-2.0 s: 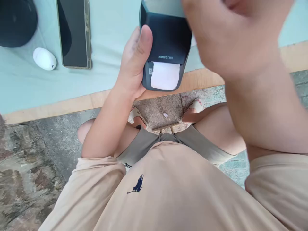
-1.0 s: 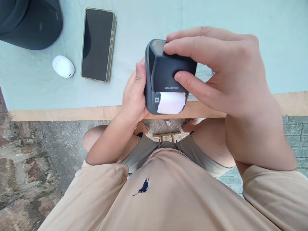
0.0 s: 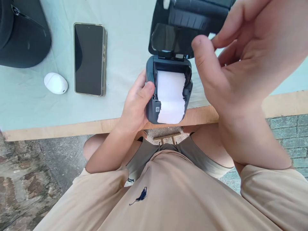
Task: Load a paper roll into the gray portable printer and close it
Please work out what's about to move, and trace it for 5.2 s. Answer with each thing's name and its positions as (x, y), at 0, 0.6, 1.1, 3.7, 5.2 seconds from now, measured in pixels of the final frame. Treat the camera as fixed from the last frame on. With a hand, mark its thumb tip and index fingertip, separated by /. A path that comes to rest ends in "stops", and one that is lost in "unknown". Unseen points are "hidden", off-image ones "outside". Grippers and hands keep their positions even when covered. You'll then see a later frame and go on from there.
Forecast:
gray portable printer: (169, 85) (167, 87) (168, 90) (165, 90) (168, 89)
thin paper roll with wide black core: (171, 87) (169, 88) (179, 90) hidden (287, 48)
thicker white paper roll with small core: hidden hidden hidden (186, 80) (171, 98)
left hand: (151, 71)/(164, 67) (155, 71)/(164, 70) (155, 73)/(165, 75) (148, 77)/(160, 73) (162, 120)/(143, 58)

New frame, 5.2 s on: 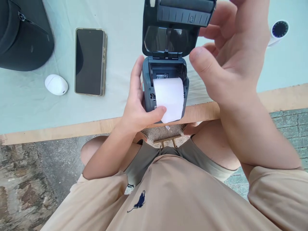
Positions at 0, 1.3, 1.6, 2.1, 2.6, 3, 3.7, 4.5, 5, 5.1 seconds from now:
thicker white paper roll with small core: (169, 94) (168, 115) (169, 113) (165, 114) (172, 85) (172, 89) (226, 35) (210, 58) stops
left hand: (161, 118)/(140, 57) (149, 91)/(159, 68) (125, 78)/(160, 72) (137, 75)/(154, 72) (154, 79)/(163, 64) (145, 82)/(162, 65) (140, 76)/(154, 65) (146, 75)/(157, 65) (149, 75)/(158, 65) (149, 74)/(158, 64)
right hand: (189, 53)/outside (168, 94)/(157, 69) (173, 93)/(158, 65) (162, 101)/(150, 58) (186, 61)/(180, 64) (176, 88)/(170, 74) (215, 32)/(206, 30) unknown

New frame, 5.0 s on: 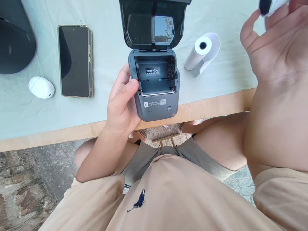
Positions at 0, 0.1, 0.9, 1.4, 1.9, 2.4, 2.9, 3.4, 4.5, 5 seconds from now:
gray portable printer: (154, 81) (154, 82) (156, 85) (155, 84) (158, 83) (158, 86) (158, 89) (158, 88) (157, 85) (157, 84)
thin paper roll with wide black core: hidden hidden (157, 73) (149, 88) (158, 92) (159, 112) (156, 116) (159, 118) (159, 88) hidden
left hand: (134, 75)/(145, 63) (134, 73)/(145, 62) (140, 78)/(146, 66) (139, 90)/(145, 68) (154, 103)/(143, 60) (150, 106)/(139, 64) (141, 85)/(149, 68) (122, 77)/(146, 61) (135, 74)/(148, 63) (134, 78)/(146, 64)

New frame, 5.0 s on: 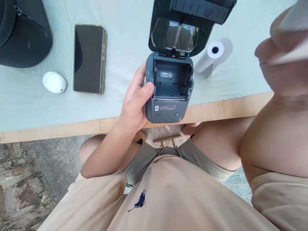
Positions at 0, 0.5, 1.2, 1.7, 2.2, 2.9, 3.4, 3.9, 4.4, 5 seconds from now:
thicker white paper roll with small core: (212, 56) (212, 56) (217, 53) (252, 25) (192, 52) (177, 70) (175, 86) (178, 82) (178, 83) (171, 84)
left hand: (149, 76)/(160, 64) (153, 74)/(163, 66) (155, 72)/(164, 65) (153, 72)/(163, 64) (154, 73)/(163, 62) (157, 74)/(164, 66) (156, 89)/(158, 62) (159, 86)/(161, 69) (158, 84)/(159, 69) (153, 85)/(160, 68)

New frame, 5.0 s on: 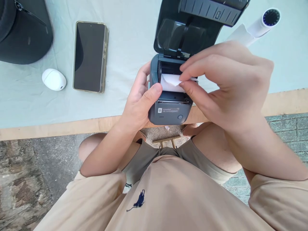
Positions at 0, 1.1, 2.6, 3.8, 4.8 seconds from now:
thicker white paper roll with small core: (175, 83) (175, 96) (173, 116) (178, 86) (245, 43)
left hand: (155, 84)/(163, 67) (164, 110)/(157, 60) (159, 91)/(167, 69) (160, 77)/(169, 59) (152, 75)/(161, 66)
right hand: (186, 80)/(182, 83) (200, 70)/(210, 12) (176, 97)/(175, 63) (219, 41)/(201, 37) (229, 67)/(222, 23)

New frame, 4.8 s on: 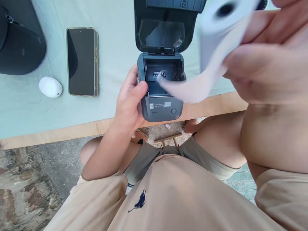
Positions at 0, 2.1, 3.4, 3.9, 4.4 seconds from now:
thin paper roll with wide black core: hidden (175, 73) (165, 90) (167, 105) (167, 109)
thicker white paper roll with small core: (222, 32) hidden (208, 57) stops
left hand: (139, 74)/(149, 64) (145, 78)/(152, 67) (158, 103)/(153, 64) (155, 108)/(150, 69) (158, 103)/(152, 65)
right hand: (212, 59)/(201, 15) (178, 78)/(173, 71) unknown

